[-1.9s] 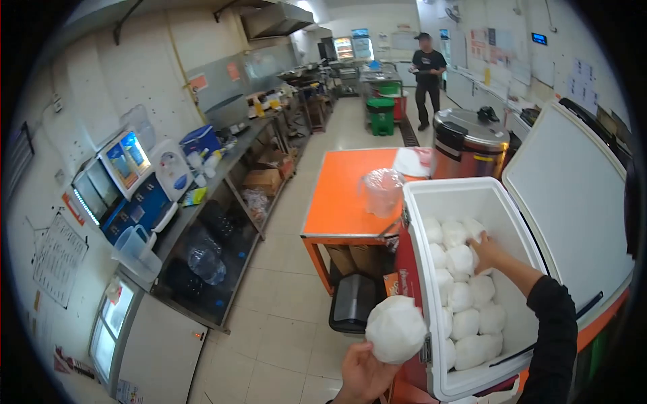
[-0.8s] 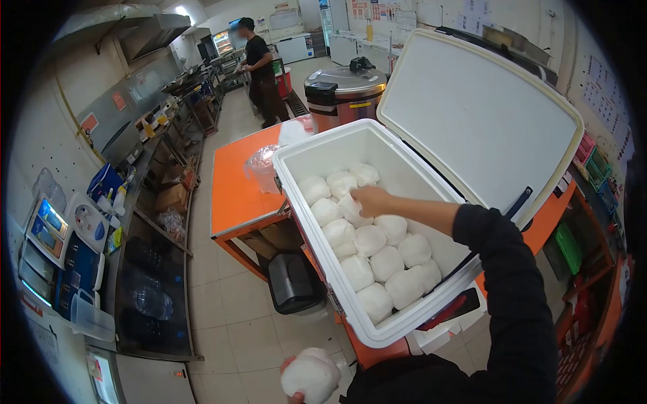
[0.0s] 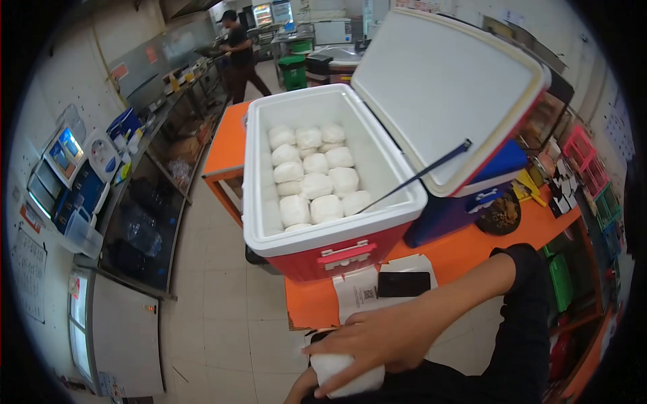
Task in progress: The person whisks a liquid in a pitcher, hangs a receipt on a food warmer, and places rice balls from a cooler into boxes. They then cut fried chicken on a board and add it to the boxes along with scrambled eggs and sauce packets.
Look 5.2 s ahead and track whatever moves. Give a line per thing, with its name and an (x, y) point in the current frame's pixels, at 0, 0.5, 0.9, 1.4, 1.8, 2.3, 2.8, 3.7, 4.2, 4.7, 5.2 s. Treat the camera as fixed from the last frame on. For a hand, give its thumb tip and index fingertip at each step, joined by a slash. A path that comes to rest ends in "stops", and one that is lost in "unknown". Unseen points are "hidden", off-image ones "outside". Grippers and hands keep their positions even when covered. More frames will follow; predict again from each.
wrapped white rice ball: (271, 347) (320, 389) (474, 330) (546, 267) (567, 240) (572, 200) (580, 192) (558, 182) stops
wrapped white rice ball: (346, 372) (340, 367) (475, 333) (563, 277) (577, 223) hidden hidden (559, 206) stops
red cooler lid with white underside: (445, 96) (419, 85) (318, 159) (416, 105) stops
yellow-handled knife: hidden hidden hidden (523, 190) (523, 190) (523, 190) (523, 190) (523, 190) (523, 190) (537, 184) (539, 181)
left hand: (348, 352)/(348, 325) (352, 360)/(349, 331) (371, 328)/(364, 304) (537, 279)/(527, 268) (566, 233)/(558, 235) (574, 198)/(565, 197) (581, 190)/(574, 189) (578, 211)/(575, 209) (524, 186)/(524, 179) (537, 203)/(535, 202) (550, 214)/(549, 211)
right hand: (384, 364)/(335, 385) (517, 30)/(506, 26) (261, 253)/(251, 226) (557, 294)/(560, 266) (575, 226)/(577, 215) (579, 199)/(575, 189) (572, 205)/(568, 200) (558, 185)/(552, 180) (542, 203)/(541, 195) (544, 202)/(544, 194) (544, 187)/(538, 184)

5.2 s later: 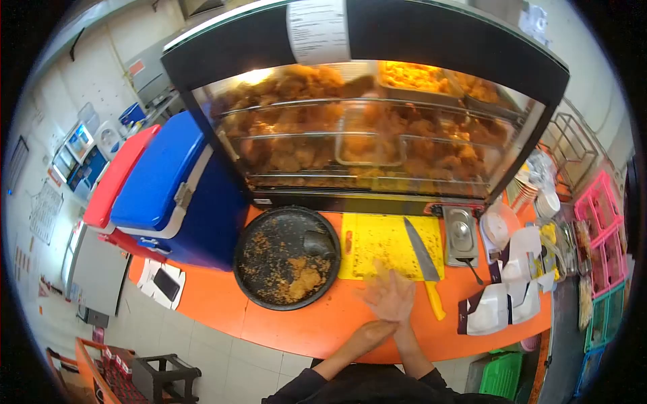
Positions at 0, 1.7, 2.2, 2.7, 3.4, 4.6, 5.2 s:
sliding glass door of food warmer: (288, 131) hidden (434, 135) stops
fried chicken fillet: hidden hidden hidden (325, 120) (369, 238) (376, 252) (376, 252)

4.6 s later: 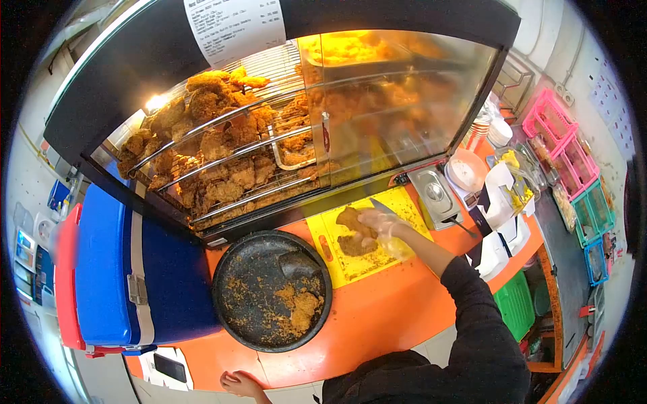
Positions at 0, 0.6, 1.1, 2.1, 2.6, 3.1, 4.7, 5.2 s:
fried chicken fillet: hidden hidden hidden (250, 99) (399, 245) (393, 237) hidden hidden
left hand: (232, 375)/(226, 375) (233, 375)/(228, 375) (226, 376)/(222, 378) (226, 376)/(223, 377) (233, 373)/(227, 375) (246, 363)/(232, 368) unknown
right hand: (360, 216)/(351, 220) (362, 220)/(358, 218) (244, 170)/(241, 156) (253, 91)/(267, 86) (397, 238)/(395, 233) (419, 257)/(423, 252) unknown

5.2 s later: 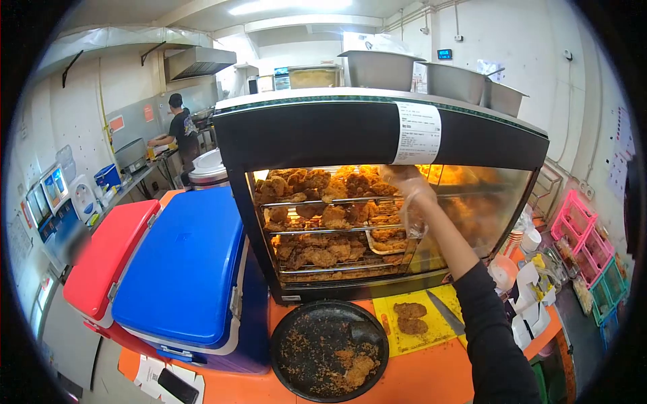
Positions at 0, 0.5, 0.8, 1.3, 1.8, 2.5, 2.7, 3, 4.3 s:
yellow-handled knife: (451, 318) (451, 318) (451, 318) (451, 318) (455, 328) (477, 337) (475, 329) (469, 313) (472, 332)
sliding glass door of food warmer: (470, 217) (470, 217) (470, 217) (470, 217) (470, 217) (462, 218) (448, 220) (359, 223) (389, 223)
fried chicken fillet: hidden (389, 294) (413, 317) (458, 300) (462, 306) stops

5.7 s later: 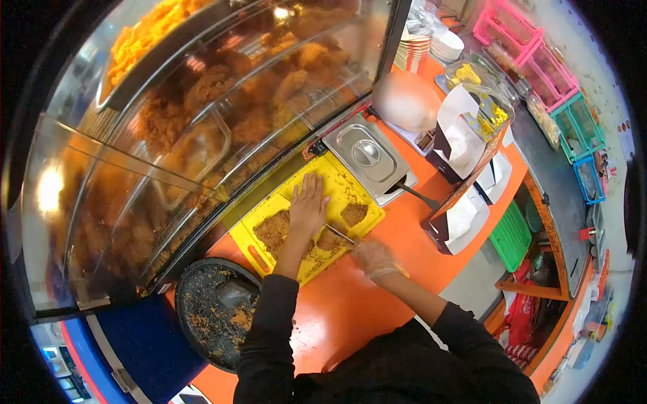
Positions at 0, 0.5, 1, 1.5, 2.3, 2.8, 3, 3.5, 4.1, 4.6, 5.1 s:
yellow-handled knife: (352, 242) (346, 252) (368, 237) (377, 225) (373, 221) (331, 247) (320, 258) (308, 254) (307, 269) (313, 260) (307, 273)
left hand: (327, 197)/(319, 177) (326, 206)/(315, 186) (344, 186)/(336, 166) (351, 180)/(340, 164) unknown
right hand: (354, 249)/(360, 246) (355, 272)/(352, 263) (371, 249)/(377, 251) (388, 235)/(391, 240) (377, 236)/(381, 238) (351, 274)/(356, 271) (333, 284)/(333, 285) (330, 279)/(329, 277) (319, 285)/(322, 278) (327, 277)/(335, 275) (324, 288)/(328, 287)

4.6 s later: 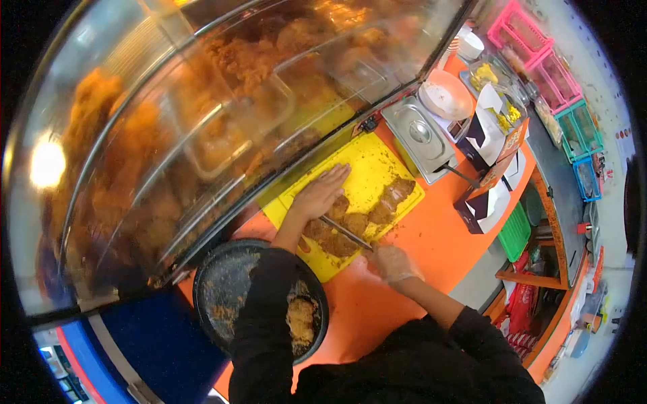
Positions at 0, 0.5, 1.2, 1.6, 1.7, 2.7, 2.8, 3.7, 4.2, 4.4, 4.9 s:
yellow-handled knife: (356, 239) (352, 253) (351, 262) (348, 258) (347, 260) (379, 235) (380, 235) (366, 234) (384, 224) (376, 228) (374, 228)
left hand: (342, 189)/(349, 169) (336, 199)/(341, 177) (322, 197)/(328, 177) (324, 200)/(327, 178) (322, 200)/(325, 179) (350, 178)/(358, 163) (346, 178)/(351, 165) (343, 181)/(349, 163) (347, 169)/(350, 155) (348, 173)/(350, 155) (347, 176)/(351, 155)
right hand: (371, 256)/(378, 254) (370, 267)/(372, 267) (367, 275)/(366, 274) (365, 275)/(363, 265) (363, 268)/(361, 260) (389, 246)/(387, 245) (388, 243)/(388, 245) (378, 245)/(382, 245) (395, 242)/(391, 238) (392, 246)/(390, 243) (383, 237)/(387, 234)

